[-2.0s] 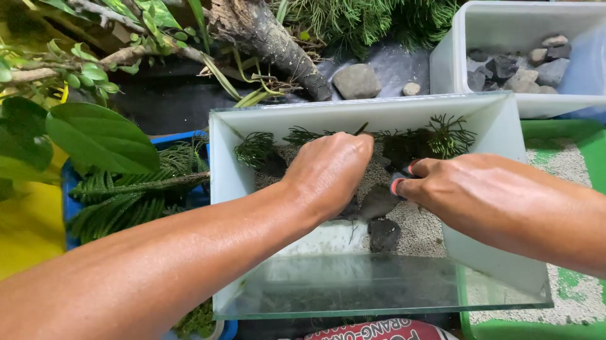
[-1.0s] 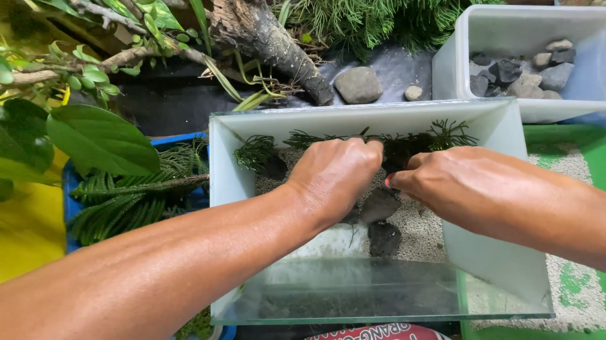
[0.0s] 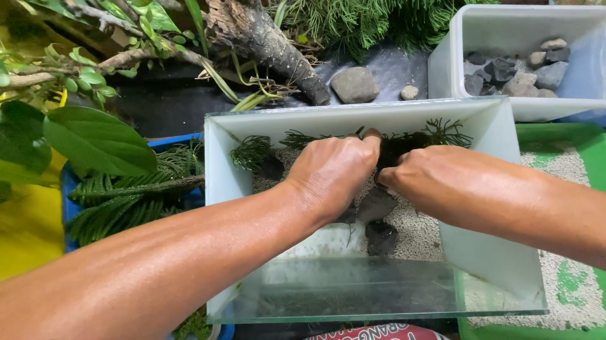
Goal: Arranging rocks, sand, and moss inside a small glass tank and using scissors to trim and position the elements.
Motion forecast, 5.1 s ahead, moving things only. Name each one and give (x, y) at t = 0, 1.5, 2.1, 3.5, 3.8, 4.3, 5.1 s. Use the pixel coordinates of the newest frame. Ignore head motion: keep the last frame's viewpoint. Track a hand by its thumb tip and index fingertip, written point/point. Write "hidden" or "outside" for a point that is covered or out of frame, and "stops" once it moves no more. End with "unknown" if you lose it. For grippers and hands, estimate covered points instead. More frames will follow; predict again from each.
black scissors with red-lined handles: (383, 173) (395, 172) (403, 168) (409, 171) (402, 175) (395, 180) (396, 178)
left hand: (376, 204)/(360, 157) (345, 163)/(361, 146) (340, 163)/(363, 146) (348, 181)/(349, 190) (352, 194)/(353, 201) (364, 198)/(355, 199) (346, 174)/(362, 162)
right hand: (414, 191)/(420, 201) (430, 186)/(416, 197) (443, 182)/(404, 177) (455, 189)/(441, 200) (435, 189)/(437, 203) (433, 189)/(428, 202) (425, 190)/(426, 203)

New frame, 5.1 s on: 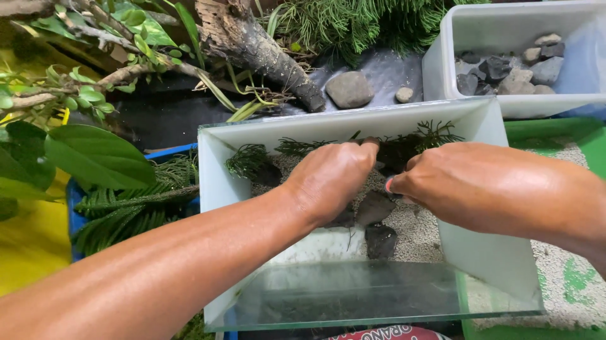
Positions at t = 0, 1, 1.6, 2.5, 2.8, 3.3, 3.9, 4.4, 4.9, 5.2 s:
black scissors with red-lined handles: (390, 181) (381, 179) (377, 179) stops
left hand: (342, 179)/(357, 166) (348, 187)/(359, 163) (345, 187)/(356, 166) (340, 185)/(350, 175) (347, 185)/(359, 166) (348, 182)/(356, 167) (345, 187)/(349, 178) stops
right hand: (420, 193)/(421, 205) (401, 188)/(425, 201) (412, 188)/(417, 200) (409, 194)/(416, 205) (411, 189)/(418, 202) (406, 188)/(419, 201) (414, 186)/(416, 199) (415, 191)/(415, 202) (422, 186)/(411, 201) (411, 190)/(415, 202)

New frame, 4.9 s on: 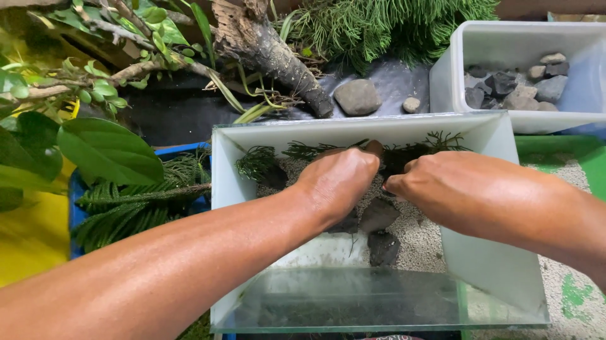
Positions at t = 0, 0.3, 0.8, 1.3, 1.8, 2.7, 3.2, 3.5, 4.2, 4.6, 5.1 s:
short thin green sprig: (361, 144) (360, 143) (358, 143) (352, 143) (350, 150) (349, 150) (354, 148) stops
left hand: (350, 190)/(360, 183) (351, 194)/(358, 184) (350, 189)/(358, 189) (352, 188)/(359, 187) (321, 218)/(340, 216) (317, 204)/(340, 201) (327, 197)/(342, 201) (332, 197)/(343, 201) (348, 194)/(343, 201) (350, 197)/(346, 202) (349, 196)/(350, 201)
right hand: (430, 195)/(417, 209) (419, 199)/(423, 211) (418, 195)/(420, 207) (416, 199)/(420, 209) (420, 199)/(417, 209) (416, 199)/(423, 211) (425, 194)/(418, 208) (431, 194)/(419, 206) (434, 191)/(420, 206) stops

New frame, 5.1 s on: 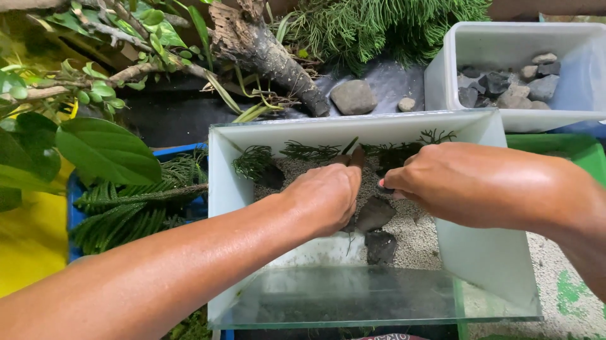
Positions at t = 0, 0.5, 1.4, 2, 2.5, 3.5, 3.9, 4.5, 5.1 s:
black scissors with red-lined handles: (383, 182) (378, 183) (403, 175) (514, 111) (433, 190) (432, 188) (426, 185) (417, 181) (408, 185)
left hand: (345, 195)/(345, 200) (345, 196)/(345, 200) (315, 258)/(302, 279) (139, 276)/(134, 263) (186, 254)/(175, 238) (184, 228)/(197, 227) (177, 230)/(195, 228) (181, 197)/(176, 164) (169, 205)/(173, 178)
right hand: (429, 186)/(410, 198) (419, 189)/(419, 203) (453, 208)/(414, 187) (574, 173)/(524, 154) (503, 257)/(476, 221) (506, 248)/(473, 217) (491, 239)/(465, 216) (473, 232)/(451, 205) (459, 232)/(440, 208)

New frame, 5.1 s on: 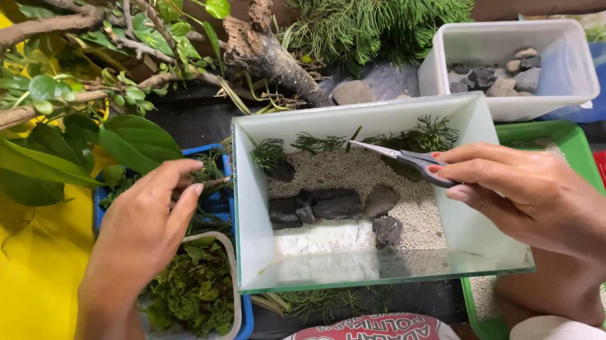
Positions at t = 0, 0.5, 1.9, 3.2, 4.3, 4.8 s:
black scissors with red-lined handles: (408, 159) (403, 163) (396, 159) stops
left hand: (197, 189)/(198, 166) (207, 228)/(210, 209) (197, 217)/(205, 205) (213, 222)/(221, 212) (200, 284)/(204, 259) (222, 280)/(220, 253)
right hand: (456, 196)/(438, 176) (451, 199)/(432, 179) (440, 190)/(422, 172) (433, 188)/(415, 171) stops

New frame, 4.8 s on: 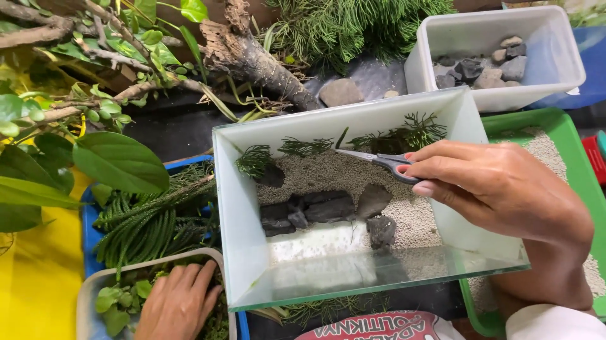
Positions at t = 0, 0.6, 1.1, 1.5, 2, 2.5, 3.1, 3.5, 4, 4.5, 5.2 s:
slender green conifer sprig: hidden hidden hidden hidden hidden hidden (213, 220) (243, 210) (111, 328) hidden hidden
left hand: (217, 291)/(213, 263) (219, 296)/(214, 266) (186, 297)/(197, 272) (176, 288)/(186, 274) (161, 278)/(161, 282) (144, 283)/(160, 274) (185, 214)/(186, 196) (206, 203)/(211, 186) (117, 303)/(136, 283) (194, 284)/(169, 263) (207, 305)/(210, 276)

